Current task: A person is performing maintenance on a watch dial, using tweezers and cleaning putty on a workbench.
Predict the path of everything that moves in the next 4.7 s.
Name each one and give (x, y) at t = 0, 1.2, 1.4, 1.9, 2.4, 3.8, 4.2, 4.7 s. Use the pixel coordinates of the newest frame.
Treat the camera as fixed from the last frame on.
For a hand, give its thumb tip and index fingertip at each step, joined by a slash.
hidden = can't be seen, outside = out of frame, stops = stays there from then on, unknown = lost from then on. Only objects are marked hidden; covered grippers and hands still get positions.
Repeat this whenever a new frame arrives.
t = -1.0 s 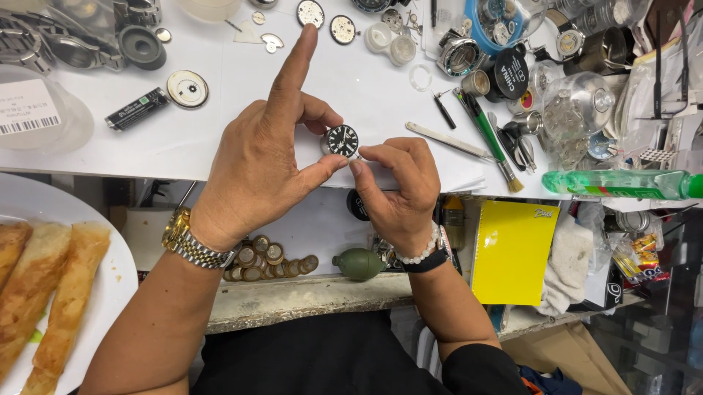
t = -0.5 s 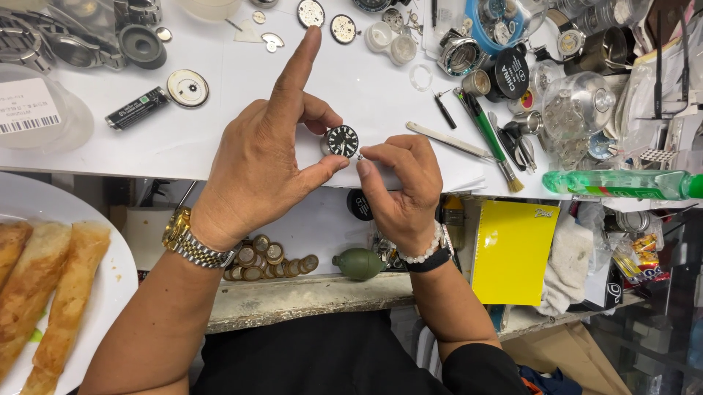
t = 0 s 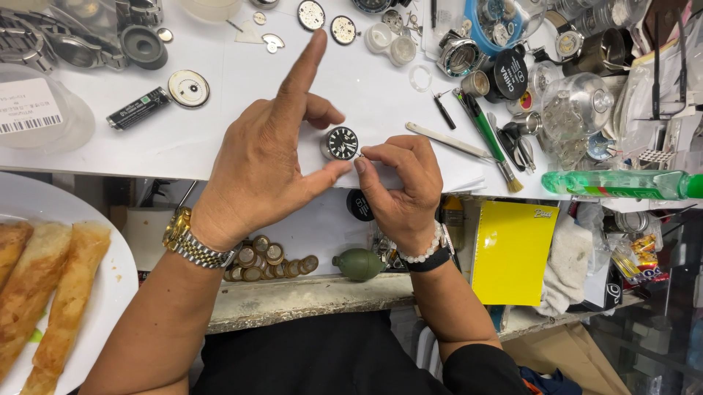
black watch dial with movement and stem: (342, 143) (346, 142) (347, 141) (349, 141) (353, 136) (355, 134) (350, 134) (347, 137)
small teal cleaning putty: hidden hidden hidden hidden hidden hidden (435, 154) (377, 139)
left hand: (350, 169)/(315, 43) (355, 167)/(324, 56) (361, 178)/(330, 51) (349, 163)/(333, 49) (353, 155)/(336, 55) (350, 153)/(344, 64) (350, 155)/(340, 60) (348, 156)/(333, 59)
right hand: (360, 158)/(368, 151) (407, 164)/(406, 180) (403, 157)/(402, 154) (425, 149)/(410, 146) (432, 147)/(415, 148) (434, 142)/(416, 163) (410, 143)/(408, 151) (380, 147)/(384, 130)

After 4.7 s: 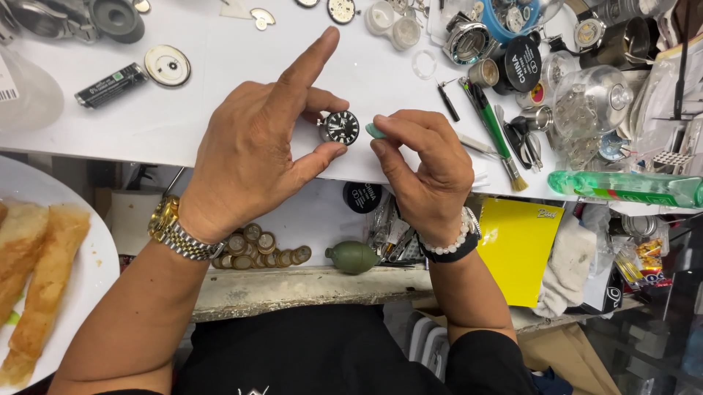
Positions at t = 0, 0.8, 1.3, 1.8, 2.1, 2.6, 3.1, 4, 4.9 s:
small teal cleaning putty: (375, 131) (356, 134) (354, 135) (360, 134) (356, 133) (351, 132) (359, 132) (354, 133) (395, 116)
left hand: (344, 147)/(326, 39) (343, 149)/(325, 42) (344, 147)/(326, 39) (345, 148)/(326, 42) (345, 149)/(326, 44) (345, 149)/(326, 42) (344, 145)/(327, 42) (345, 146)/(329, 43) (358, 150)/(297, 20)
right hand: (377, 139)/(382, 122) (366, 138)/(363, 127) (363, 137)/(360, 129) (370, 137)/(368, 128) (368, 137)/(365, 129) (362, 133)/(356, 127) (371, 135)/(368, 129) (366, 135)/(360, 132) (396, 118)/(407, 115)

